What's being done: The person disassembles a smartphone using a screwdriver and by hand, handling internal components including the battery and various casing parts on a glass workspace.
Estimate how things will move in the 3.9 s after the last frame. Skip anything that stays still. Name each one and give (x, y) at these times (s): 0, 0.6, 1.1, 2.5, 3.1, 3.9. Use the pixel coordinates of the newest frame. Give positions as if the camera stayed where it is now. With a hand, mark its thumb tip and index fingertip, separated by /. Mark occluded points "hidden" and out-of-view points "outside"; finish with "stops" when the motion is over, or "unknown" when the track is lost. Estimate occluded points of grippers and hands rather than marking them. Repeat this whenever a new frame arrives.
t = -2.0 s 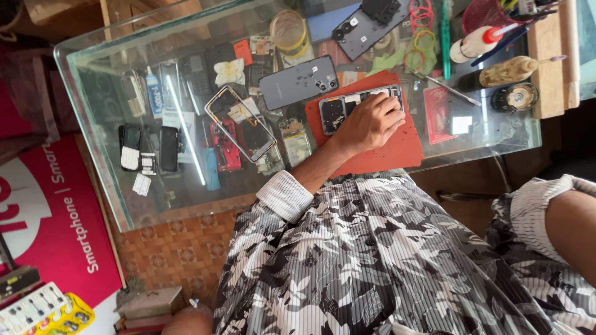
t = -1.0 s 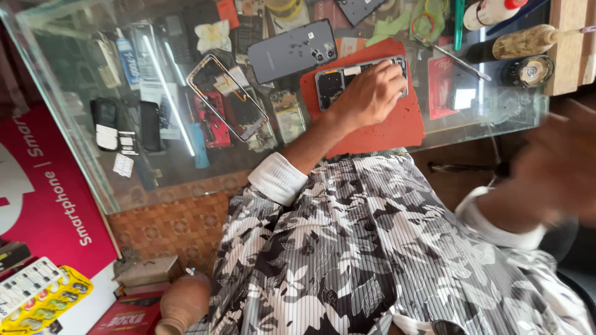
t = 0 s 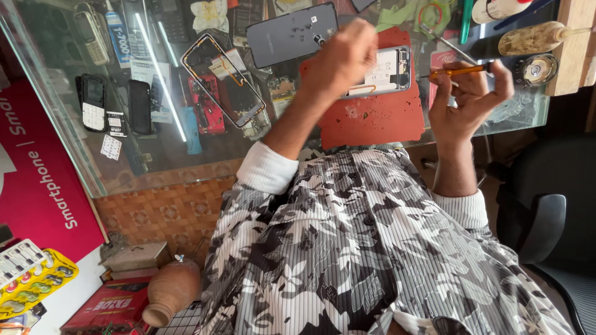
orange precision screwdriver: (461, 71) (440, 64) (429, 69) (427, 71) (429, 63) (425, 67)
left hand: (370, 50)/(369, 43) (285, 25)/(283, 19) (288, 26)/(287, 21) (367, 89)/(355, 65) (373, 93)/(360, 66) (390, 91)/(397, 74)
right hand: (448, 73)/(496, 64) (425, 68)/(461, 56) (420, 72)/(448, 62) (414, 73)/(441, 67) (418, 65)/(444, 55) (412, 69)/(441, 60)

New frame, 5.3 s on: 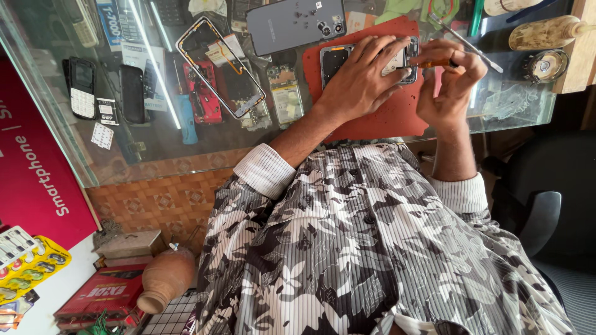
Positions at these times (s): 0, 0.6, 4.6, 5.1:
orange precision screwdriver: (436, 63) (464, 52) (435, 46) (438, 45)
left hand: (395, 86)/(403, 69) (409, 67)/(411, 60) outside unknown
right hand: (426, 64)/(460, 48) (447, 54)/(497, 40) (421, 48)/(447, 32) (423, 49)/(450, 34)

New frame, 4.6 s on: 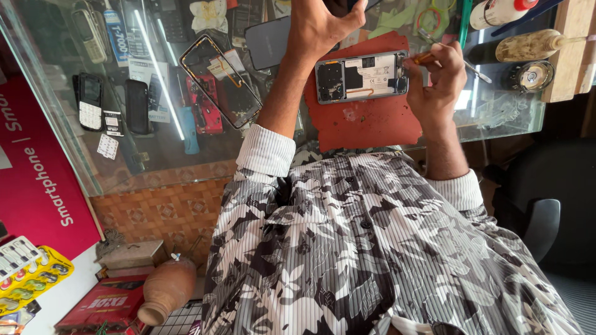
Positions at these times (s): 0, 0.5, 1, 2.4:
black smartphone: (343, 5) (337, 6) (330, 8) (334, 12)
right hand: (411, 60)/(433, 45) (413, 61)/(436, 47) (418, 64)/(434, 53) (420, 60)/(449, 46)

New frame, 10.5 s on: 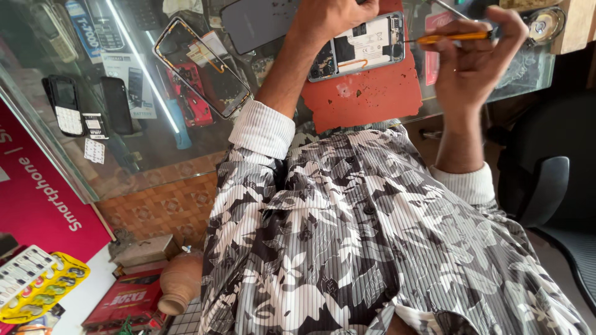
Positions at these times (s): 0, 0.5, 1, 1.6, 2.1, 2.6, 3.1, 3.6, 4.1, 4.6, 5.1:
orange precision screwdriver: (452, 38) (436, 26) (408, 34) (415, 24) (426, 13) (415, 24) (421, 18) (403, 40) (389, 94) stops
right hand: (446, 32)/(488, 18) (420, 30)/(457, 23) (408, 32)/(430, 25) (406, 28)/(427, 13) (406, 24)/outside (406, 31)/(442, 6) (404, 25)/(433, 3) (410, 35)/(414, 13) (425, 38)/(420, 29) (439, 58)/(433, 53) (464, 54)/(460, 45)

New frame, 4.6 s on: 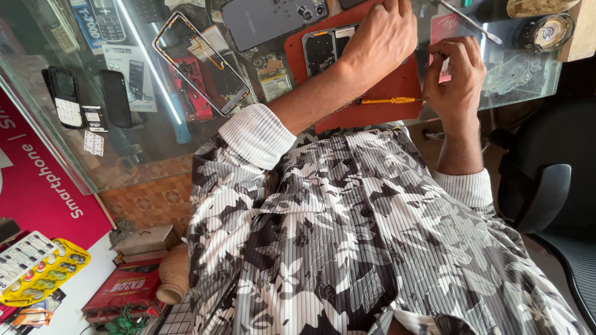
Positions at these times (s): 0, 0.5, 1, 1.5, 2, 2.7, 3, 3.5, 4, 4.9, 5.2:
orange precision screwdriver: (390, 100) (390, 100) (383, 97) (473, 37) (442, 4) (439, 9) (442, 10) (441, 9) (432, 3) (439, 13) (448, 14)
left hand: (390, 23)/(385, 17) (391, 24)/(387, 29) (399, 29)/(395, 24) (382, 25)/(387, 19) (381, 29)/(385, 17) (391, 37)/(390, 32) (384, 29)/(383, 20) (392, 30)/(387, 24) (390, 29)/(381, 22) (381, 35)/(387, 20) (391, 33)/(387, 30)
right hand: (442, 58)/(436, 53) (469, 54)/(464, 45) (392, 105)/(391, 92) (460, 42)/(492, 24) (435, 9)/outside (427, 19)/(463, 4) (431, 17)/(468, 3) (424, 13)/outside (411, 16)/outside (420, 24)/(470, 4) (433, 20)/(493, 2)

